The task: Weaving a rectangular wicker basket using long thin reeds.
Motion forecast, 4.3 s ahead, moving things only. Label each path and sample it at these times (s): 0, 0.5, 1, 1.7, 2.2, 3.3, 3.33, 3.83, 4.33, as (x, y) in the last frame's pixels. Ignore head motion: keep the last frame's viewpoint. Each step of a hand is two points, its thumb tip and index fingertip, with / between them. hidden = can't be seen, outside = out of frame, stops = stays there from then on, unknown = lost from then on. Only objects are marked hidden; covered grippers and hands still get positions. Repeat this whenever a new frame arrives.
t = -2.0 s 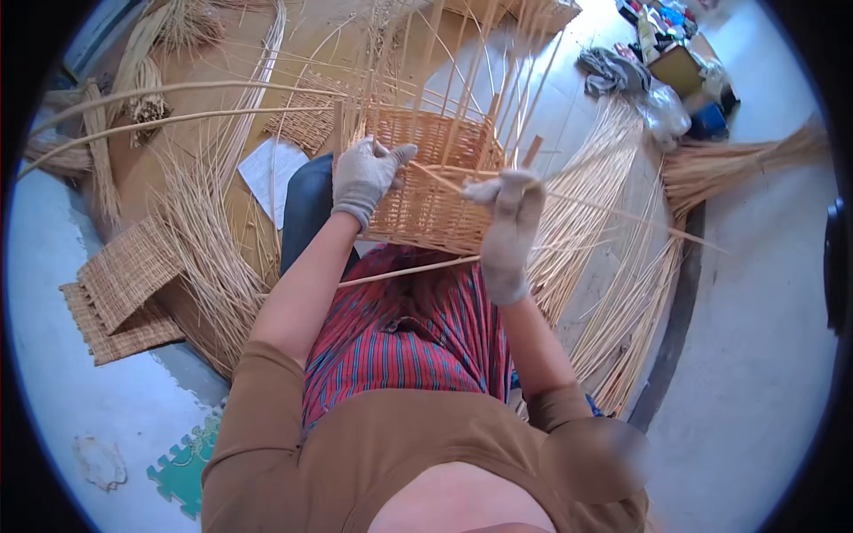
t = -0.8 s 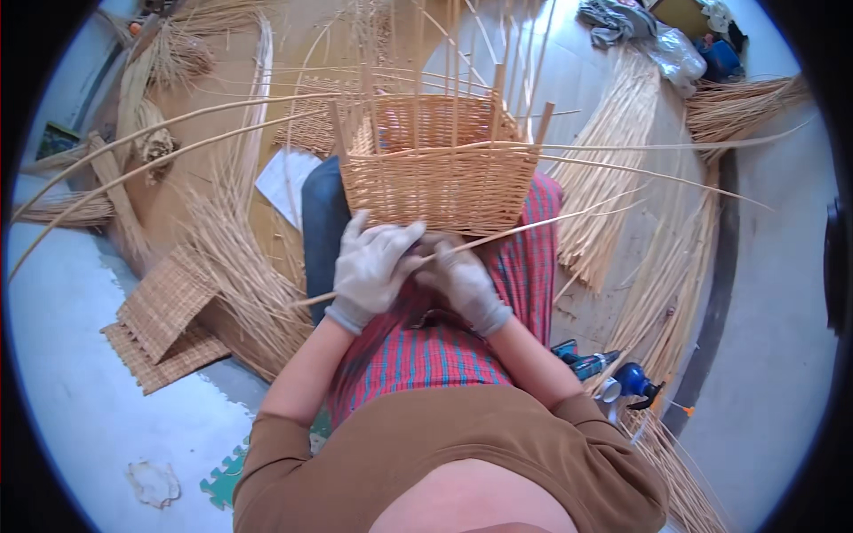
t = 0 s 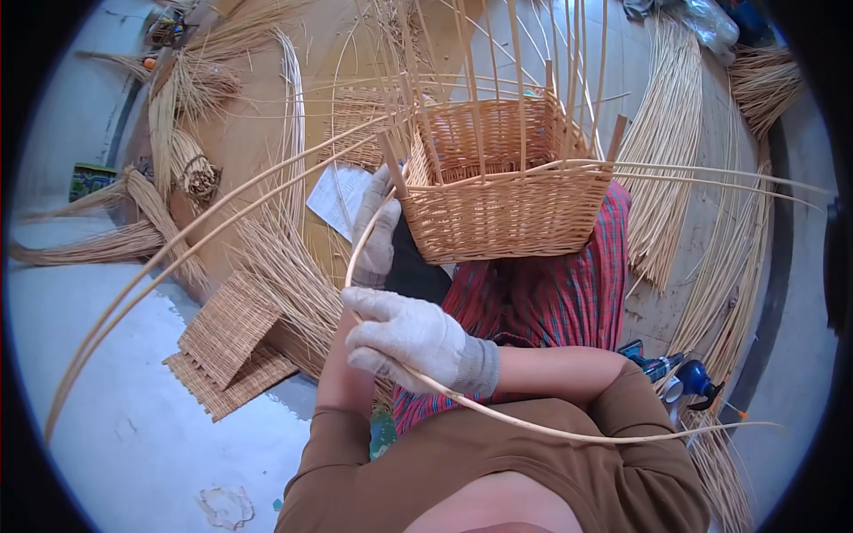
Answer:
long thin reed: (446, 393) (462, 395) (562, 225) (536, 141) (564, 153) (587, 131) (581, 112) (621, 158) (620, 150)
left hand: (397, 199)/(392, 167) (373, 154)/(405, 144) (351, 136)/(398, 175) (436, 184)/(415, 172) (438, 173)/(418, 166) (484, 149)/(482, 165) (484, 152)/(479, 169) (505, 139)/(482, 133) (564, 150)/(556, 155)
right hand: (359, 363)/(359, 347) (374, 344)/(373, 318) (516, 216)/(534, 232) (500, 143)/(514, 124) (544, 142)/(550, 109) (562, 120)/(568, 108) (553, 115)/(556, 101) (646, 147)/(633, 138) (661, 137)/(674, 132)

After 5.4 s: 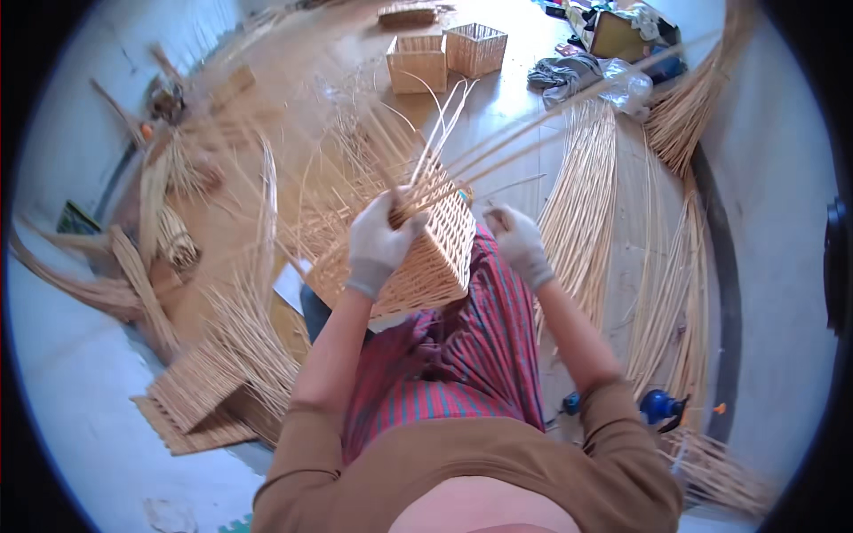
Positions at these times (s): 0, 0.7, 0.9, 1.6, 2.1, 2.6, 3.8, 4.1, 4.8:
unfinished rectangular wicker basket: (397, 247) (423, 231) (467, 175) (459, 198) (448, 193) (439, 209) (451, 201) (436, 208) (447, 212)
left hand: (430, 213)/(412, 194) (538, 258)/(516, 184) (506, 142)/(483, 109) (413, 145)/(407, 141) (386, 144)/(381, 144) (371, 211)/(357, 193) (414, 189)/(376, 160) (395, 196)/(390, 194) (410, 174)/(398, 186)
right hand: (485, 215)/(485, 210) (558, 112)/(551, 106) (581, 126)/(582, 122) (507, 130)/(521, 141) (493, 117)/(507, 129) (490, 151)/(497, 158) (429, 202)/(429, 195) (471, 157)/(473, 150) (490, 145)/(475, 146)

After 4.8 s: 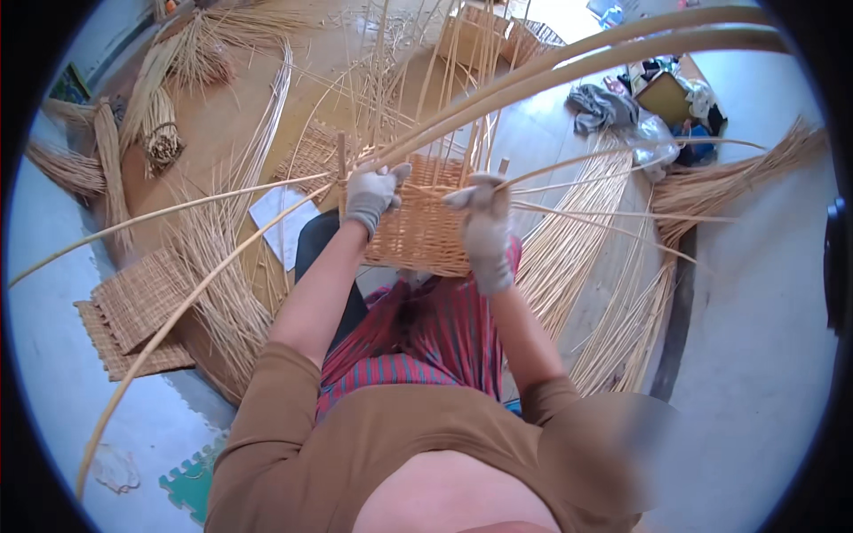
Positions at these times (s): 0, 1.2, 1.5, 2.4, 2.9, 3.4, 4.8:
unfinished rectangular wicker basket: (424, 213) (444, 208) (431, 209) (413, 199) (421, 203) (410, 206) (425, 205)
left hand: (402, 162)/(386, 171) (395, 182)/(385, 159) (367, 181)/(355, 148) (387, 193)/(374, 169) (391, 177)/(380, 165) (371, 153)/(358, 153) (483, 185)/(478, 186)
right hand: (490, 181)/(476, 174) (290, 191)/(308, 176) (363, 169)/(364, 171) (477, 179)/(478, 173) (487, 172)/(483, 162) (472, 155)/(472, 149) (543, 177)/(557, 170)

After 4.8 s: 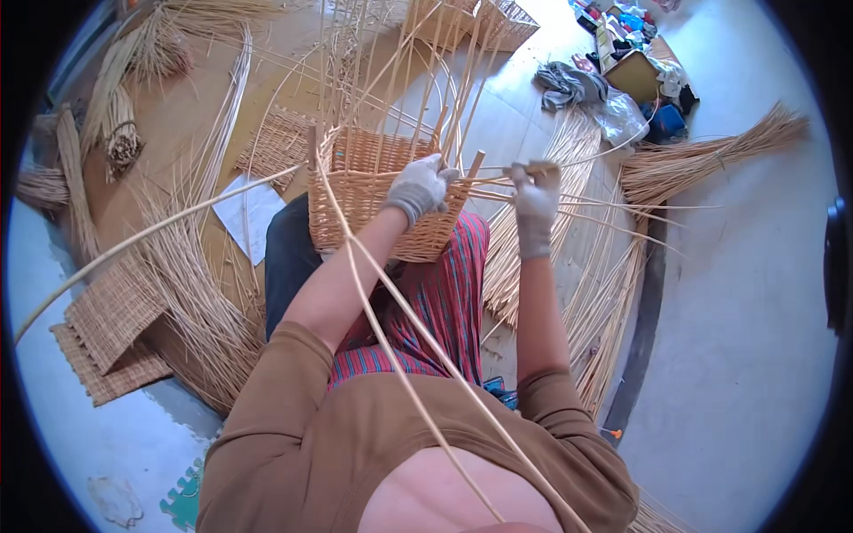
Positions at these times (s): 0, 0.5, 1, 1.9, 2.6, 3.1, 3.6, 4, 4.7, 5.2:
left hand: (443, 169)/(437, 170) (468, 180)/(473, 129) (455, 194)/(466, 153) (478, 172)/(478, 132) (297, 199)/(299, 171) (308, 202)/(302, 175) (340, 196)/(325, 163) (353, 166)/(346, 175) (366, 147)/(358, 141) (428, 156)/(416, 168)
right hand: (506, 157)/(520, 150) (546, 140)/(534, 140) (556, 159)/(555, 147) (456, 155)/(474, 152) (338, 78)/(347, 77) (340, 92)/(316, 88) (434, 165)/(417, 165) (418, 143)/(424, 129) (459, 166)/(457, 160) (468, 108)/(490, 74)

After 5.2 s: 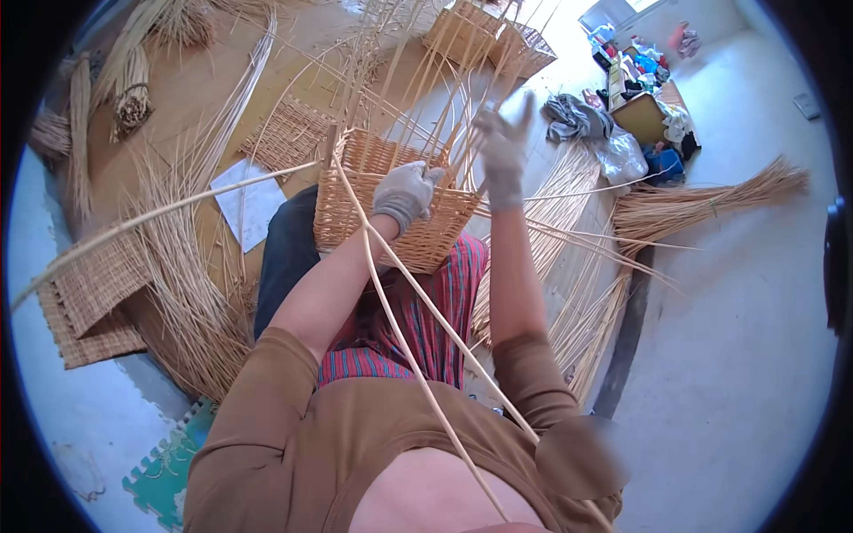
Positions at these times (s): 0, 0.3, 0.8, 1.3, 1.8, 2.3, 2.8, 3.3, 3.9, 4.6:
left hand: (441, 172)/(426, 181) (437, 186)/(428, 172) (352, 177)/(337, 143) (335, 195)/(345, 170) (348, 171)/(340, 164) (406, 176)/(394, 181) (409, 171)/(397, 164) (422, 165)/(416, 163) (432, 207)/(460, 181) (326, 147)/(328, 142)
right hand: (487, 132)/(512, 103) (405, 231)/(409, 216) (346, 202)/(343, 195) (408, 233)/(403, 221) (417, 129)/(440, 97) (469, 189)/(474, 179) (510, 189)/(498, 181) (485, 204)/(471, 198) (510, 166)/(528, 143) (414, 213)/(409, 205)

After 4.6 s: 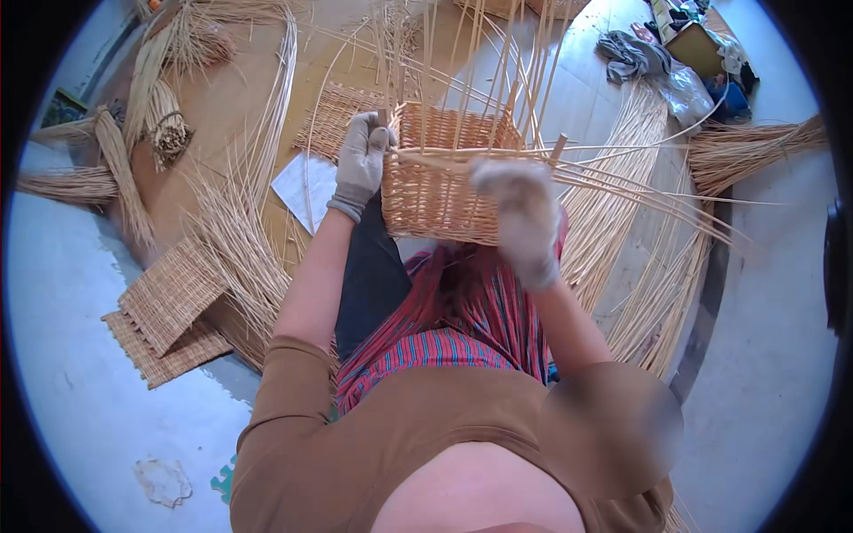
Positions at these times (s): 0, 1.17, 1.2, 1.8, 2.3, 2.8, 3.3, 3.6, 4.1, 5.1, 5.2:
left hand: (384, 129)/(385, 124) (431, 134)/(429, 149) (434, 134)/(429, 145) (432, 114)/(426, 100) (500, 135)/(498, 121) (502, 161)/(511, 156) (502, 164)/(509, 158) (503, 164)/(507, 156) (511, 132)/(499, 136) (262, 253)/(264, 253) (276, 313)/(266, 311)
right hand: (489, 191)/(482, 182) (454, 66)/(442, 34) (451, 60)/(441, 23) (564, 157)/(565, 138) (571, 171)/(569, 149) (557, 148)/(538, 135) (536, 132)/(526, 132) (521, 123)/(512, 123) (520, 96)/(516, 81) (575, 170)/(569, 165) (560, 160)/(555, 153)

